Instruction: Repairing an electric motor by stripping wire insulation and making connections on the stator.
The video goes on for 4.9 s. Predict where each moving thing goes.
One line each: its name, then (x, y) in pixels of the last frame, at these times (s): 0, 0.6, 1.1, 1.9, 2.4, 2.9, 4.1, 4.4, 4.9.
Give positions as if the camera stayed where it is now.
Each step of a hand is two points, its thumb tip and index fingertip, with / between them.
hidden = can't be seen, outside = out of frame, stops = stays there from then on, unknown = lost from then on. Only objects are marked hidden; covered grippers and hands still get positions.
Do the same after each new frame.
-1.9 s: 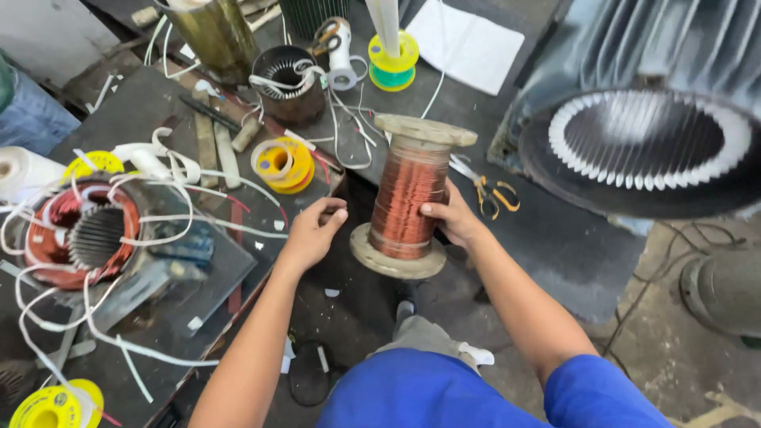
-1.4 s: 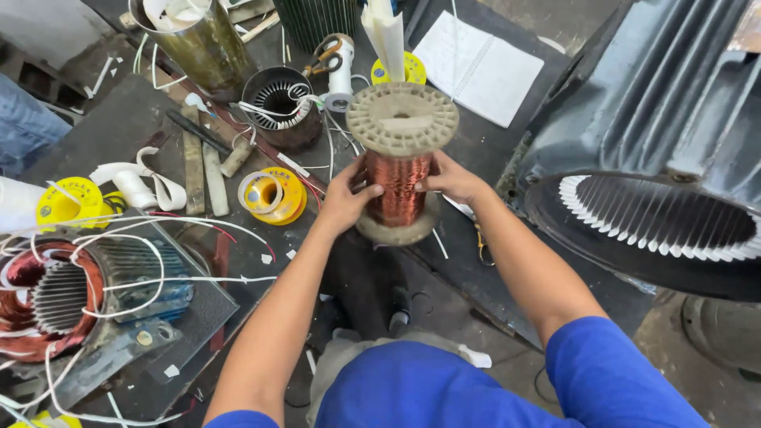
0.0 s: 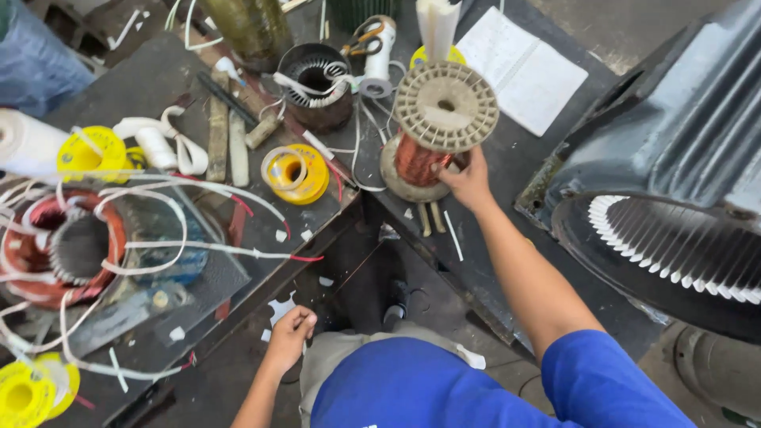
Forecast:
thin length of copper wire: (347, 278) (307, 312) (263, 348) (258, 348) (286, 355) (287, 318) (305, 289) (322, 285) (330, 318)
left hand: (312, 318)/(312, 326) (232, 397)/(230, 412) outside (231, 378)/(237, 378) (272, 358)/(276, 357) (237, 347)/(243, 350) (207, 348)/(215, 358) (221, 342)/(229, 348) (319, 322)/(322, 330)
right hand: (434, 164)/(457, 132) (280, 367)/(265, 365) (357, 260)/(355, 259) (280, 318)/(278, 317) (313, 328)/(302, 313) (332, 289)/(325, 293) (399, 232)/(393, 235) (422, 241)/(419, 243) (341, 308)/(337, 315)

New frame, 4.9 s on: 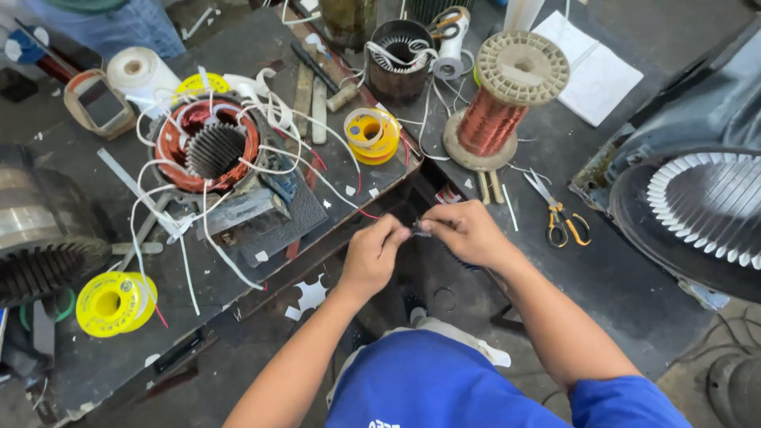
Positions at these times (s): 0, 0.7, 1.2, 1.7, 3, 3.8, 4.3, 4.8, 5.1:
thin length of copper wire: (415, 231) hidden hidden (408, 265) (447, 247) (454, 236) (437, 241) (418, 246) (408, 249)
orange and black scissors: (558, 212) (558, 212) (558, 212) (554, 209) (594, 202) (500, 270) (514, 311) (556, 300) (509, 292)
left hand: (406, 233)/(405, 243) (382, 241)/(395, 261) (395, 254)/(399, 236) (381, 268)/(399, 253) (428, 249)/(422, 258) (441, 252)/(448, 250) (450, 249)/(471, 253) (429, 261)/(433, 239) (398, 286)/(406, 260)
right hand: (426, 223)/(422, 229) (359, 308)/(365, 308) (387, 289)/(366, 285) (552, 236)/(568, 217) (571, 239)/(562, 216) (485, 294)/(474, 282) (494, 335)/(484, 312) (536, 317)/(517, 308) (498, 300)/(479, 305)

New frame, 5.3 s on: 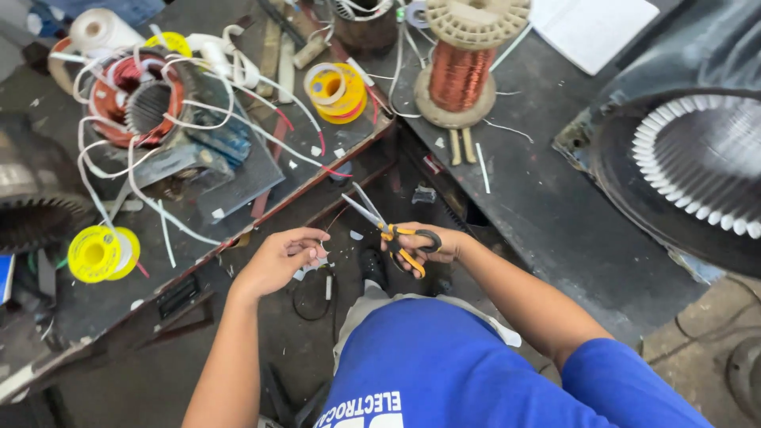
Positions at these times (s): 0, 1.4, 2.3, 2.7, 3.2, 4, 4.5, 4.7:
thin length of copper wire: (334, 222) (409, 193) (423, 204) (400, 207) (372, 209) hidden hidden hidden
orange and black scissors: (390, 233) (443, 230) (448, 228) (542, 199) (521, 193) stops
dark square base plate: (226, 172) (226, 172) (226, 172) (226, 172) (226, 172) (236, 173) (253, 175) (256, 173)
left hand: (312, 254)/(326, 237) (402, 188)/(406, 195) (421, 202)/(422, 201) (395, 181)/(400, 181) (358, 189)/(363, 188) (233, 209)/(200, 177) (234, 214)/(219, 184) (221, 211)/(216, 191)
right hand: (398, 239)/(386, 247) (435, 253)/(435, 238) (437, 243)/(441, 240) (548, 225)/(556, 197) (379, 217)/(370, 215) (250, 172)/(250, 185) (222, 134)/(229, 152) (199, 112)/(205, 124)

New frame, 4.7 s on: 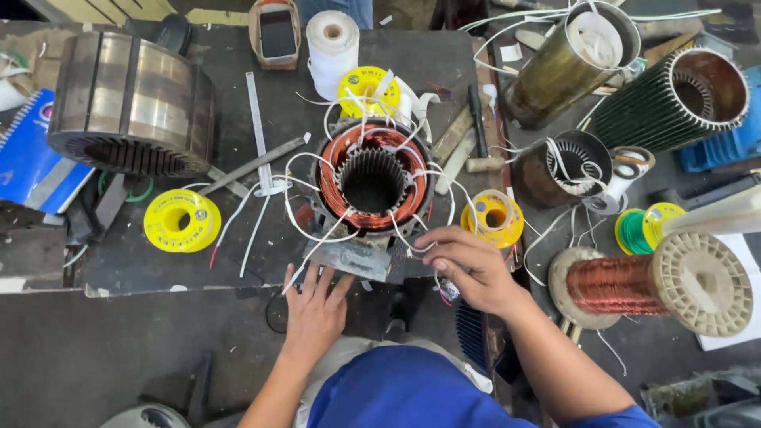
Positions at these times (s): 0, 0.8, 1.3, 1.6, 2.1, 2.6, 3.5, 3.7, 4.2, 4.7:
dark square base plate: (378, 254) (337, 245) (360, 242) stops
white-sleeved red lead wire: hidden (339, 299) (339, 299) (339, 299) (339, 299) (351, 303) (340, 287) (348, 310) (304, 365) (332, 357)
left hand: (338, 289)/(350, 273) (295, 248)/(295, 226) (328, 236)/(335, 225) (361, 235)/(385, 225) (313, 288)/(325, 274) (341, 332)/(345, 314) (317, 372)/(325, 359) (300, 401)/(308, 388) outside outside
right hand: (436, 259)/(424, 262) (381, 263)/(383, 264) (398, 266)/(398, 265) (403, 272)/(400, 273) (417, 266)/(412, 256) (375, 278)/(375, 234) (410, 320)/(394, 317) (357, 371)/(346, 378) (288, 422)/(275, 419) (305, 419)/(286, 414)

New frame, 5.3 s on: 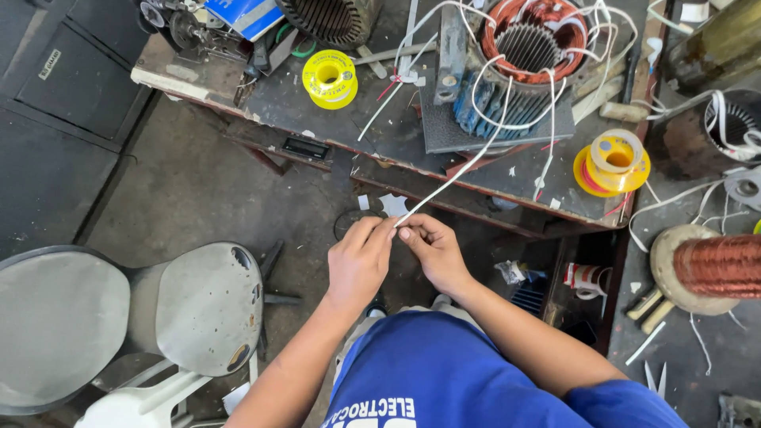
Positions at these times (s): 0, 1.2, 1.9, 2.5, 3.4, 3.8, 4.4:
white-sleeved red lead wire: (461, 170) (474, 177) (495, 188) (504, 185) (504, 188) (507, 189) (512, 188)
left hand: (391, 228)/(394, 221) (402, 230)/(411, 231) (429, 241)/(437, 241) (436, 239)/(445, 233) (451, 237)/(454, 231) (458, 237)/(461, 232) (466, 241)/(467, 235)
right hand: (401, 231)/(395, 224) (414, 229)/(413, 223) (441, 242)/(439, 241) (449, 238)/(451, 236) (458, 237)/(457, 233) (464, 243)/(464, 235) (478, 235)/(472, 236)

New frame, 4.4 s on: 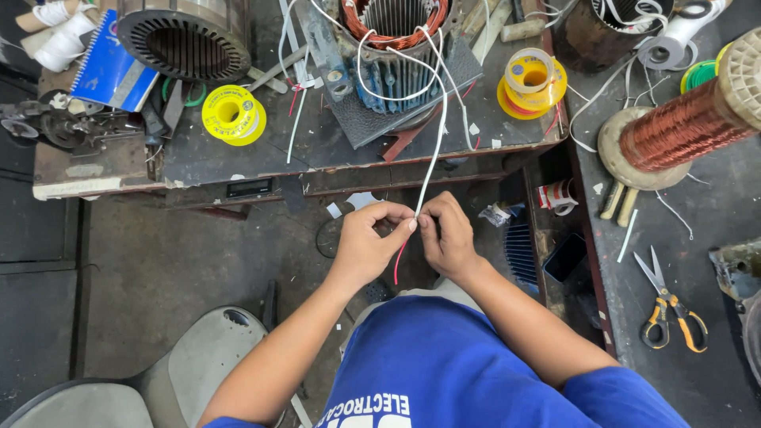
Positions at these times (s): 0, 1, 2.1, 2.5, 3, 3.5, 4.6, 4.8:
thin length of copper wire: hidden (449, 260) hidden hidden hidden hidden hidden (443, 316)
white-sleeved red lead wire: (435, 155) (421, 157) (430, 148) (423, 151) (421, 142) (418, 141) (415, 148) (410, 143)

